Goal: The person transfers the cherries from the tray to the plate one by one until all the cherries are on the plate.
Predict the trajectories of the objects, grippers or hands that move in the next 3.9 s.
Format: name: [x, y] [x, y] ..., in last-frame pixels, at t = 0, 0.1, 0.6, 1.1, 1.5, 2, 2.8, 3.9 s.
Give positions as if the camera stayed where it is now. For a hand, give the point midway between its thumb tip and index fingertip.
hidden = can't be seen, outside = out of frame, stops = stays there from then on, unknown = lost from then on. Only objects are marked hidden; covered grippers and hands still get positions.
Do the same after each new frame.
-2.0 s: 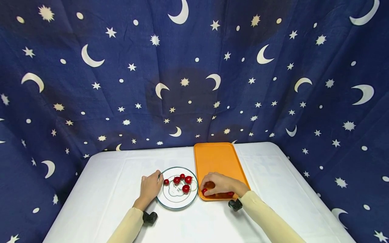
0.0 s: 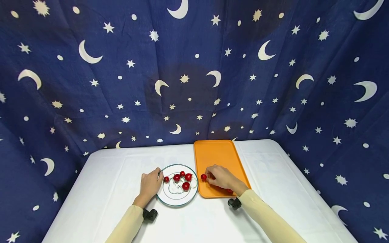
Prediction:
small red cherry: [204, 177] [204, 175] [202, 169] [196, 164] [192, 167] [190, 172] stops
right hand: [214, 180] [214, 178] [212, 170] [206, 164] [203, 167] [199, 170] [199, 168] [213, 184]

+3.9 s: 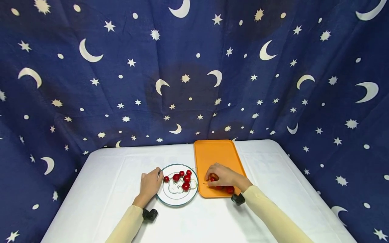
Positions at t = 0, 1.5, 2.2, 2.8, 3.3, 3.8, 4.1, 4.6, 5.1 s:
small red cherry: [213, 179] [208, 173] [198, 170] [191, 177] stops
right hand: [213, 184] [212, 171] [206, 169] [199, 173] [198, 174] [210, 165] [220, 168] [227, 177] [227, 183]

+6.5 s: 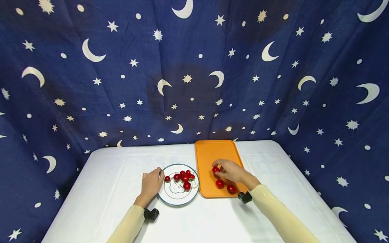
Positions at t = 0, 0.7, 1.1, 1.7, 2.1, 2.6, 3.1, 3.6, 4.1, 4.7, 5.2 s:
large red cherry: [216, 170] [203, 172] [196, 173] [194, 176] [193, 181] stops
large red cherry: [220, 184] [220, 184] [220, 184] [220, 184] [220, 184] [220, 184] [220, 183] [218, 180] [217, 177] [214, 175] [208, 172]
right hand: [221, 172] [207, 173] [201, 175] [198, 177] [202, 173] [215, 177] [222, 182] [223, 181] [222, 179] [218, 177] [213, 174]

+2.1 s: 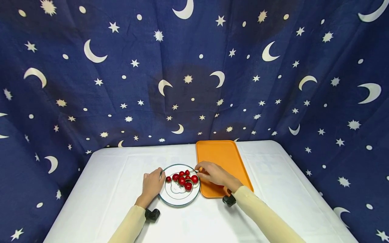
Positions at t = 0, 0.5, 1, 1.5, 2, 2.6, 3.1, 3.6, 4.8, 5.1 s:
large red cherry: [221, 184] [221, 184] [220, 183] [219, 180] [218, 178] [215, 175] [209, 172] [202, 170] [193, 175] [193, 175]
right hand: [203, 174] [216, 177] [223, 182] [224, 182] [223, 179] [219, 177] [214, 174] [206, 172] [198, 176] [199, 174]

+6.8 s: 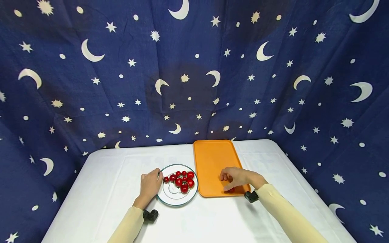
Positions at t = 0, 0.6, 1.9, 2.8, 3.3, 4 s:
large red cherry: [230, 188] [228, 180] [213, 172] [197, 173] [193, 176] [191, 177]
right hand: [230, 186] [230, 186] [215, 176] [200, 176] [196, 178] [196, 178]

